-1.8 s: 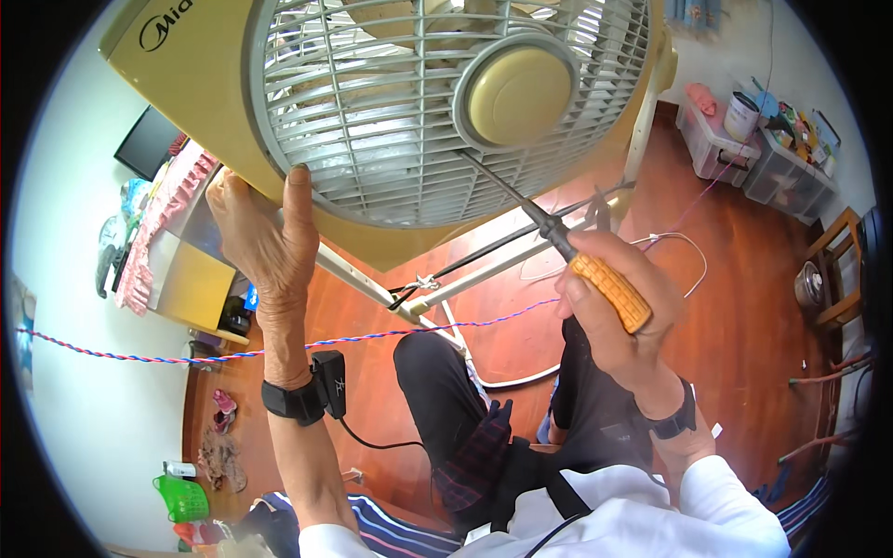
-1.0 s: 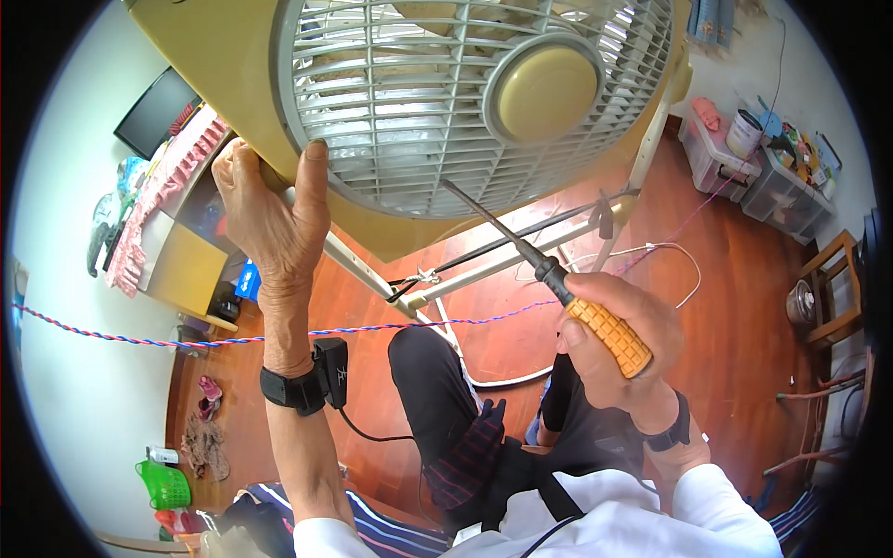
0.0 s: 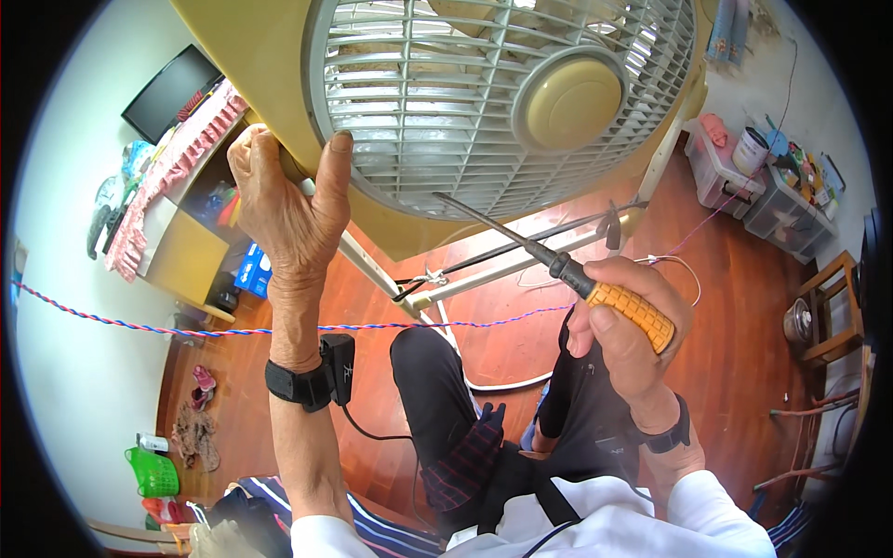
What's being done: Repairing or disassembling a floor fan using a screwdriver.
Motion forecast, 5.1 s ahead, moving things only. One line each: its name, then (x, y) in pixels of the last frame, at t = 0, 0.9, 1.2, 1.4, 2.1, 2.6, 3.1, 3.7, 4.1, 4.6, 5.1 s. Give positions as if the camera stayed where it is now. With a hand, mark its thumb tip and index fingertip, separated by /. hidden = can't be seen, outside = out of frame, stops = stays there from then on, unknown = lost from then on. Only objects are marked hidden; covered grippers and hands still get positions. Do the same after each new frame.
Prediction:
screwdriver with orange handle: (578, 282) (509, 387) (586, 327) (656, 274) (709, 223) (704, 185) (737, 180) (723, 197) (705, 188) (720, 208) (722, 180)
left hand: (350, 136)/(299, 133) (340, 146)/(298, 138) (317, 150)/(283, 132) (303, 148)/(270, 128) (290, 149)/(256, 122) (290, 150)/(258, 124) (282, 151)/(253, 128) (284, 151)/(256, 125) (285, 150)/(258, 128) (283, 149)/(256, 131) (277, 155)/(248, 133)
right hand: (588, 314)/(584, 273) (499, 403)/(491, 391) (586, 339)/(580, 323) (658, 290)/(652, 271) (713, 246)/(713, 217) (712, 202)/(705, 182) (761, 177)/(735, 169) (743, 210)/(722, 193) (722, 208)/(708, 185) (743, 220)/(723, 202) (733, 190)/(722, 171)

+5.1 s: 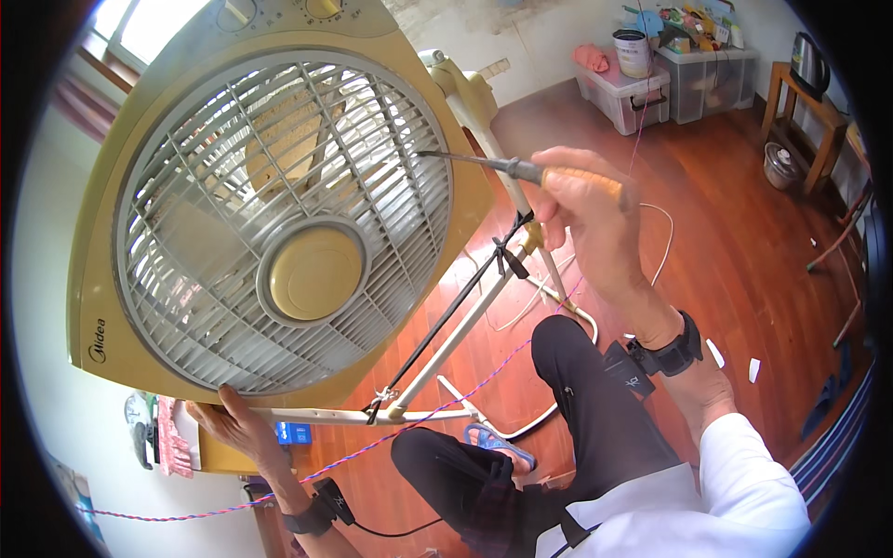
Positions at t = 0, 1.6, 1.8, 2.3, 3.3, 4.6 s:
screwdriver with orange handle: (537, 174) (365, 316) (371, 336) (349, 352) (376, 380) (372, 384)
left hand: (216, 386)/(194, 375) (236, 371)/(213, 375) (239, 371)/(215, 375) (237, 369)/(216, 374) (240, 364)/(211, 369) (234, 365)/(209, 369)
right hand: (555, 177)/(536, 162) (403, 366)/(373, 323) (404, 362)/(372, 317) (366, 372)/(346, 339) (397, 409)/(382, 371) (395, 404)/(363, 379)

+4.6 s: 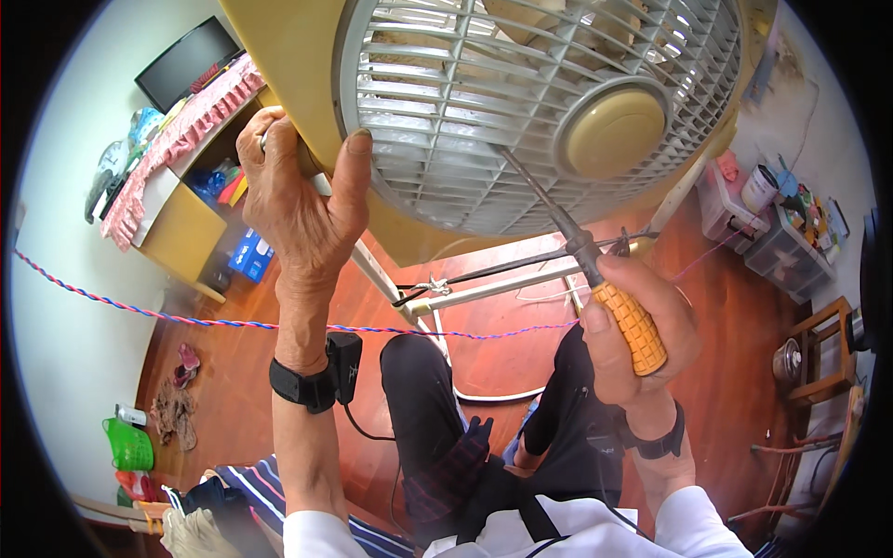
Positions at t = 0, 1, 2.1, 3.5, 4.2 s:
screwdriver with orange handle: (594, 273) (587, 376) (580, 378) (572, 389) (566, 391)
left hand: (365, 131)/(316, 112) (348, 128)/(312, 113) (323, 131)/(300, 116) (329, 129)/(299, 126) (326, 127)/(293, 118)
right hand: (590, 309)/(605, 263) (585, 377)/(582, 372) (575, 379)/(577, 376) (557, 387)/(564, 384) (554, 392)/(561, 386)

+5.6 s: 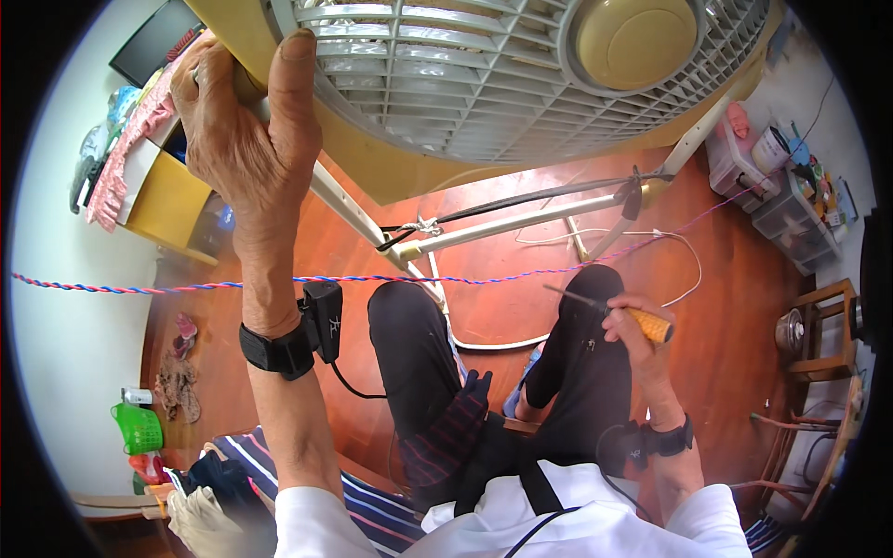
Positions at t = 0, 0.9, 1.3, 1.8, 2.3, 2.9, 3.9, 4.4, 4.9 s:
screwdriver with orange handle: (621, 312) (642, 233) (639, 230) (653, 224) (652, 223) (645, 222) (641, 260) (652, 248) (620, 240)
left hand: (296, 36)/(260, 29) (299, 34)/(262, 38) (291, 39)/(258, 39) (280, 39)/(249, 32) (285, 35)/(250, 31) (280, 35)/(248, 36) (274, 36)/(249, 44) (293, 35)/(254, 33) (299, 32)/(253, 22)
right hand: (614, 313)/(612, 306) (659, 234)/(639, 216) (660, 231)/(638, 213) (665, 224)/(648, 206) (666, 225)/(648, 206) (671, 229)/(649, 206) (662, 255)/(643, 246) (672, 256)/(652, 232) (612, 261)/(617, 218)

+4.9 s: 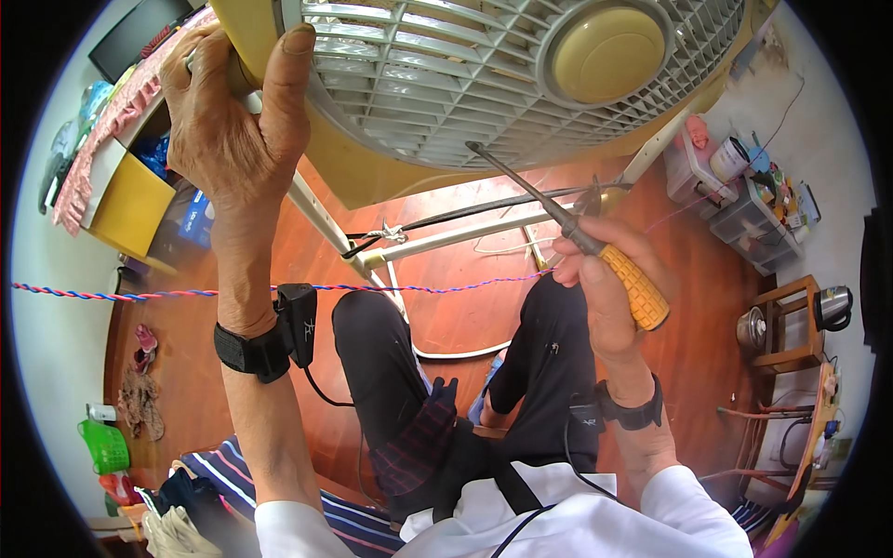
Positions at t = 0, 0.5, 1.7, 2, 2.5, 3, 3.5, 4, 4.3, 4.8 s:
screwdriver with orange handle: (586, 243) (554, 257) (508, 254) (519, 249) (528, 260) (546, 273) (534, 259) (532, 255) (537, 260) (545, 263)
left hand: (298, 33)/(252, 18) (300, 35)/(254, 17) (293, 31)/(250, 19) (289, 32)/(247, 26) (279, 33)/(250, 45) (287, 30)/(248, 24) (291, 33)/(253, 31) (291, 31)/(254, 34) (288, 32)/(255, 56) (294, 27)/(256, 54)
right hand: (578, 262)/(582, 223) (533, 276)/(545, 230) (484, 274)/(496, 241) (494, 267)/(505, 235) (502, 286)/(514, 255) (522, 303)/(531, 274) (509, 281)/(514, 252) (504, 280)/(511, 256) (509, 285)/(516, 256) (519, 292)/(527, 266)

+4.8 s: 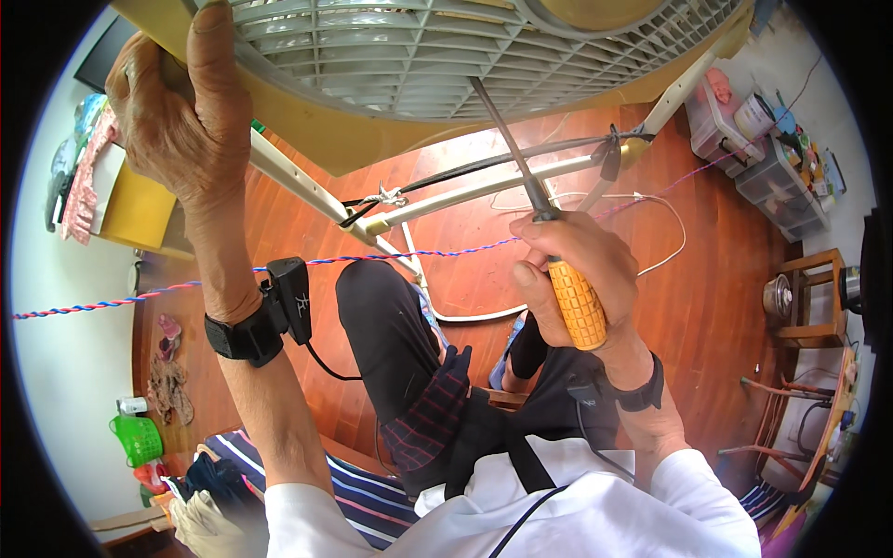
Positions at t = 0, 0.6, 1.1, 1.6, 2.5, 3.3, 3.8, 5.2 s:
screwdriver with orange handle: (548, 226) (586, 263) (577, 281) (569, 282) (635, 189) (632, 191) (649, 181) (653, 175)
left hand: (216, 9)/(197, 44) (210, 15)/(191, 31) (211, 23)/(184, 27) (181, 43)/(161, 40) (183, 45)/(162, 41) (170, 50)/(162, 58) (182, 45)/(175, 48) (168, 53)/(160, 56)
right hand: (521, 261)/(527, 231) (569, 272)/(574, 257) (564, 280)/(568, 275) (556, 282)/(562, 272) (647, 195)/(624, 173) (644, 199)/(625, 173) (664, 194)/(640, 159) (669, 184)/(647, 158)

